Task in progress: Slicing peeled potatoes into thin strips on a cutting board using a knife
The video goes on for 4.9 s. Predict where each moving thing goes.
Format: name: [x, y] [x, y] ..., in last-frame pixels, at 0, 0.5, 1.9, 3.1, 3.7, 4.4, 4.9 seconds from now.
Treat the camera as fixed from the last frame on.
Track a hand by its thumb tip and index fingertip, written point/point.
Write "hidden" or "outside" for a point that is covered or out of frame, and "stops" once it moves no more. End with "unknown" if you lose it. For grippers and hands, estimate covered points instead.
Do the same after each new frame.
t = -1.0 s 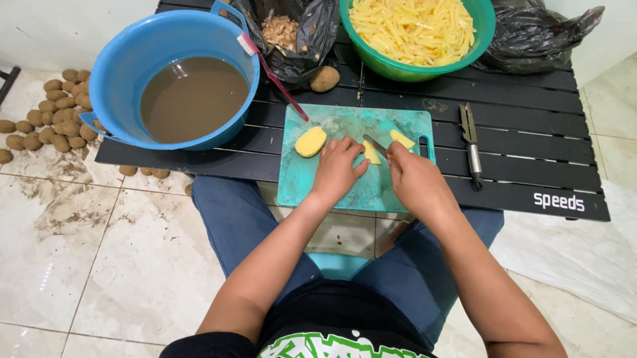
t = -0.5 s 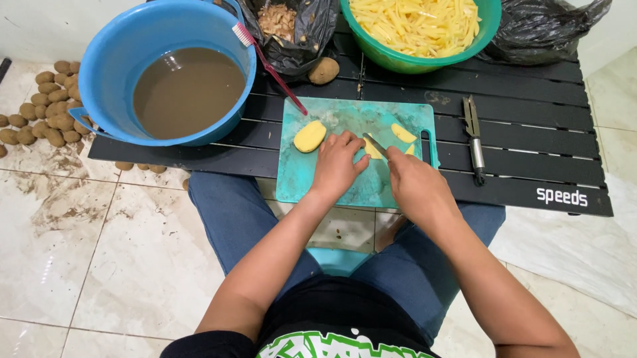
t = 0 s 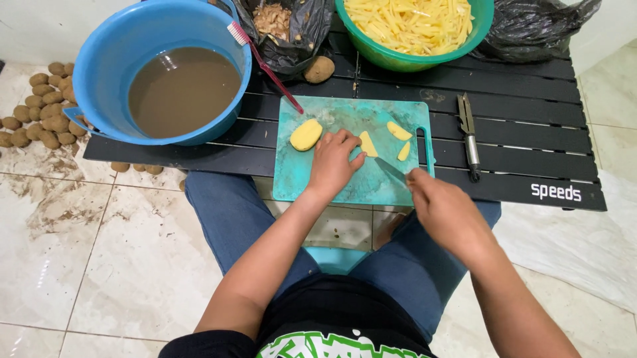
orange-handled knife: [400, 176] [376, 149] [420, 162] [404, 163] [396, 154] [412, 144] [415, 146]
thin potato strip: hidden hidden hidden hidden [366, 127] [361, 148] [358, 163]
left hand: [364, 157]/[358, 148] [364, 157]/[355, 151] [363, 157]/[357, 150] [378, 132]/[375, 134] [431, 4]/[409, 5] [367, 129]/[360, 121] [349, 161]/[353, 155]
right hand: [413, 190]/[407, 183] [385, 164]/[379, 160] [441, 165]/[435, 160] [424, 168]/[416, 159] [415, 168]/[408, 161] [427, 163]/[423, 153] [427, 163]/[426, 154]

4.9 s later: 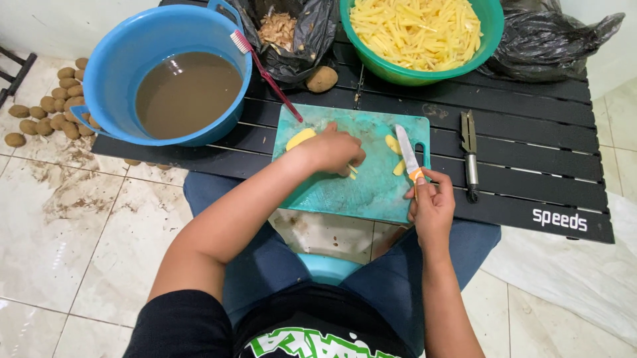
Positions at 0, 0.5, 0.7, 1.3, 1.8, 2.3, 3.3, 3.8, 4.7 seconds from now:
orange-handled knife: [411, 162] [414, 163] [413, 162] [433, 160] [433, 162] [432, 163] [376, 158] [374, 160] [389, 195]
peeled potato slice: [392, 144] [392, 144] [392, 144] [401, 150] [387, 152] [374, 149] [358, 157] stops
thin potato strip: [352, 171] [360, 156] hidden hidden hidden hidden hidden hidden hidden
thin potato strip: [351, 175] [359, 154] hidden hidden hidden hidden hidden hidden hidden
left hand: [346, 172]/[349, 166] [353, 165]/[355, 153] [394, 62]/[392, 61] [395, 154]/[401, 144] [383, 160]/[387, 147] [372, 150]/[379, 141] [362, 173]/[358, 161] stops
right hand: [422, 180]/[423, 171] [425, 180]/[424, 172] [424, 181]/[422, 175] [440, 184]/[440, 173] [439, 184]/[439, 174] [438, 184]/[438, 174] [382, 171]/[380, 162] [383, 172]/[379, 165] [397, 213]/[395, 201]

